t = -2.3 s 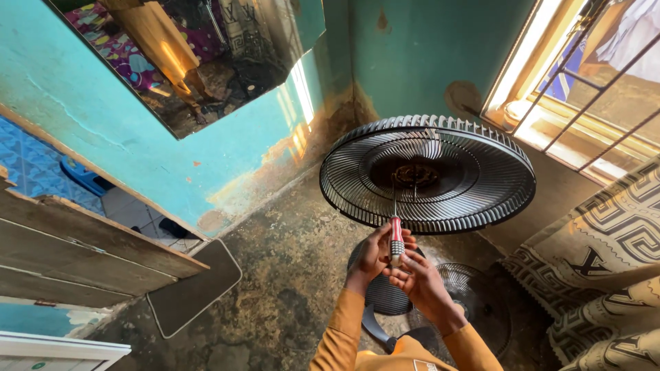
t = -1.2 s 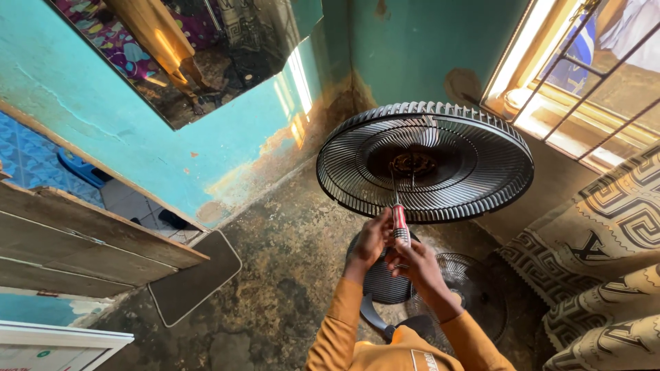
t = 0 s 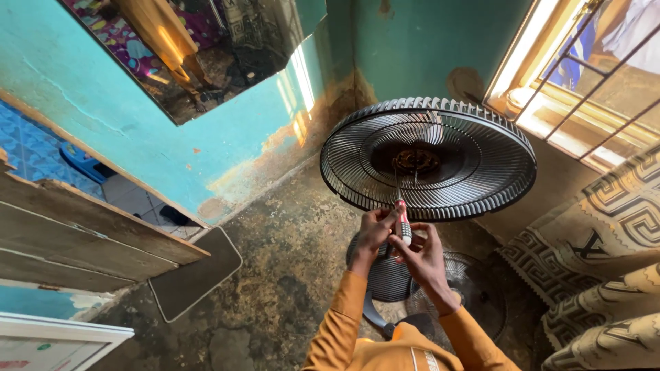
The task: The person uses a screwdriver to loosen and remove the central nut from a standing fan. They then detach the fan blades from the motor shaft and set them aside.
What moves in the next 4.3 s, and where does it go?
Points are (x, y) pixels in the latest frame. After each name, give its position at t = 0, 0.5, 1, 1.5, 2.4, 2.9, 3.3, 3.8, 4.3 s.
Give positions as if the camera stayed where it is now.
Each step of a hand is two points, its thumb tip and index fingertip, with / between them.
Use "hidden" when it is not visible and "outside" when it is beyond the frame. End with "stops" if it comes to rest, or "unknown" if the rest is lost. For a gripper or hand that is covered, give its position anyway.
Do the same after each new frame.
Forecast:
red-handled screwdriver: (401, 210) (396, 206) (388, 204) (392, 205) (387, 210) (393, 205) (394, 208) (395, 205) (404, 216)
left hand: (399, 209)/(398, 215) (402, 212)/(398, 213) (379, 201)/(392, 209) (382, 202)/(397, 208) (378, 210)/(393, 219) (383, 209)/(398, 215) (392, 209)/(394, 209) (376, 107)/(379, 98) (372, 115)/(374, 102)
right hand: (394, 236)/(408, 224) (391, 241)/(403, 229) (392, 234)/(389, 222) (399, 227)/(384, 222) (380, 245)/(388, 233) (391, 233)/(381, 239) (386, 231)/(384, 230) (402, 218)/(385, 212) (402, 231)/(404, 216)

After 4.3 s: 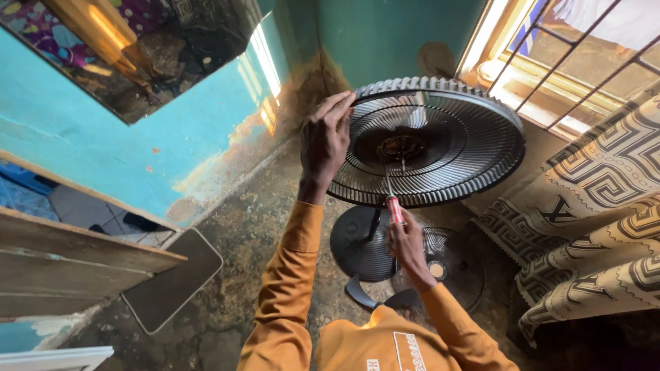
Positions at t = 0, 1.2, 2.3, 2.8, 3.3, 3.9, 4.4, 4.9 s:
red-handled screwdriver: (393, 204) (423, 217) (424, 219) (424, 218) (423, 217) (424, 217) (421, 215) (411, 215)
left hand: (351, 106)/(352, 91) (368, 130)/(365, 113) (368, 129)/(365, 113) (368, 130)/(365, 113) (367, 129)/(364, 113) (367, 130)/(363, 112) (361, 140)/(358, 123) (402, 222)/(419, 226)
right hand: (392, 220)/(393, 204) (426, 231)/(423, 222) (427, 234)/(423, 224) (427, 234)/(425, 223) (426, 232)/(424, 223) (428, 232)/(424, 224) (435, 226)/(414, 221) (411, 228)/(411, 228)

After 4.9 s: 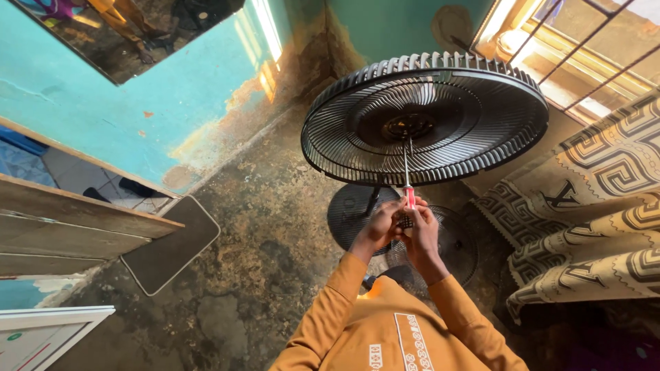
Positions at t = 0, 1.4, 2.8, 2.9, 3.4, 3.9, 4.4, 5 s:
red-handled screwdriver: (409, 193) (409, 187) (407, 187) (410, 188) (427, 205) (437, 183) stops
left hand: (399, 199)/(417, 205) (404, 196)/(412, 195) (410, 148)/(415, 159) (411, 148)/(417, 160) (411, 147)/(415, 160) (405, 147)/(410, 162) stops
right hand: (408, 206)/(408, 206) (405, 214)/(411, 206) (415, 190)/(397, 192) (417, 193)/(399, 194) (436, 213)/(414, 214) (439, 192)/(433, 188) (438, 193)/(434, 188) (447, 192)/(430, 189)

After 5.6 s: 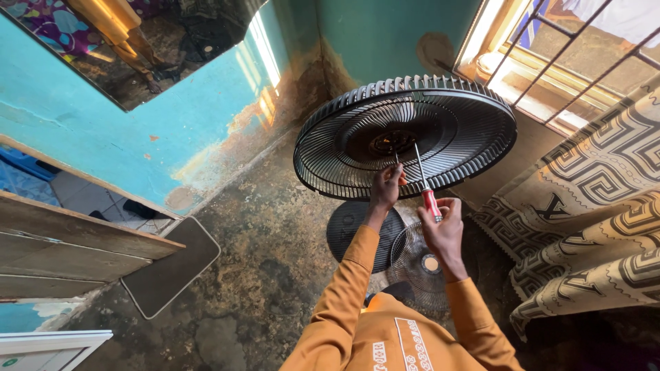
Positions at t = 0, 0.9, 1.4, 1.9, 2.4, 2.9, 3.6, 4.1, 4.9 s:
red-handled screwdriver: (428, 194) (422, 181) (427, 183) (424, 185) (422, 185) (417, 187) (413, 202) (413, 189) (414, 188)
left hand: (397, 164)/(403, 178) (419, 174)/(426, 187) (425, 181)/(431, 184) (388, 149)/(399, 160) (388, 150)/(394, 170) (391, 153)/(396, 171) stops
right hand: (421, 206)/(437, 202) (420, 208)/(429, 207) (420, 214)/(439, 203) (418, 204)/(430, 198) (435, 199)/(414, 199) (419, 199)/(412, 201) (421, 216)/(407, 208) (415, 199)/(406, 198) (415, 198)/(406, 199)

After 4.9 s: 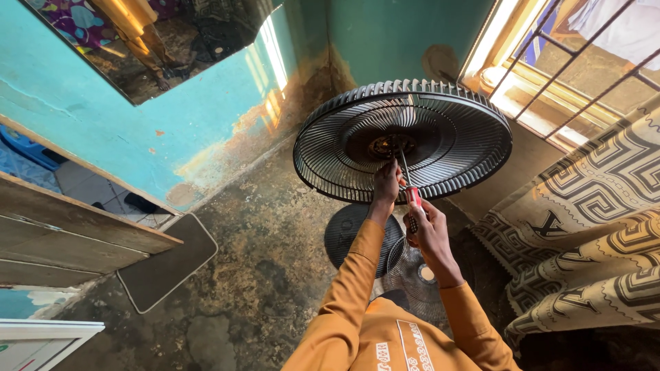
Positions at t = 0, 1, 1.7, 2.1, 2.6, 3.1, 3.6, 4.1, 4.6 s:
left hand: (392, 158)/(399, 173) (394, 158)/(400, 174) (409, 175)/(419, 184) (406, 192)/(421, 197) (400, 189)/(423, 197) (392, 187)/(411, 193) (405, 186)/(409, 204) (411, 190)/(410, 202) (407, 189)/(412, 196)
right hand: (414, 203)/(404, 203) (426, 199)/(405, 194) (396, 228)/(422, 207) (432, 207)/(408, 212) (429, 211)/(410, 216) (412, 214)/(416, 213) (411, 219)/(418, 213) (402, 220)/(419, 210) (402, 220)/(420, 207)

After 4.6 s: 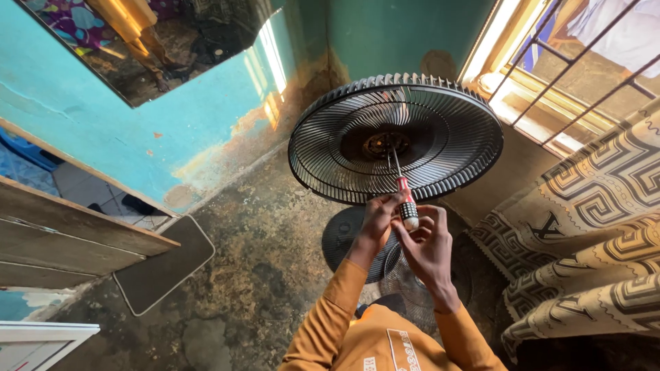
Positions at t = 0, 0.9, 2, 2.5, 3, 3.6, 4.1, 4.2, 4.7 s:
red-handled screwdriver: (402, 187) (410, 191) (401, 183) (405, 205) (446, 209) (412, 238) (428, 250) (439, 222) (441, 210)
black three-blade fan propeller: (364, 310) (364, 310) (364, 310) (364, 310) (364, 310) (364, 310) (364, 310) (364, 310) (353, 340)
left hand: (403, 191)/(409, 198) (389, 158)/(396, 173) (395, 160)/(396, 176) (375, 93)/(377, 109) (325, 21)/(344, 37) (341, 188)/(339, 190) (320, 280)/(308, 264) (319, 294)/(302, 272) (348, 345)/(342, 320)
right hand: (398, 222)/(416, 209) (406, 203)/(418, 189) (413, 194)/(392, 185) (414, 220)/(402, 215) (432, 217)/(435, 224) (400, 242)/(401, 248) (418, 262)/(417, 260) (430, 232)/(428, 232) (442, 211)/(447, 210)

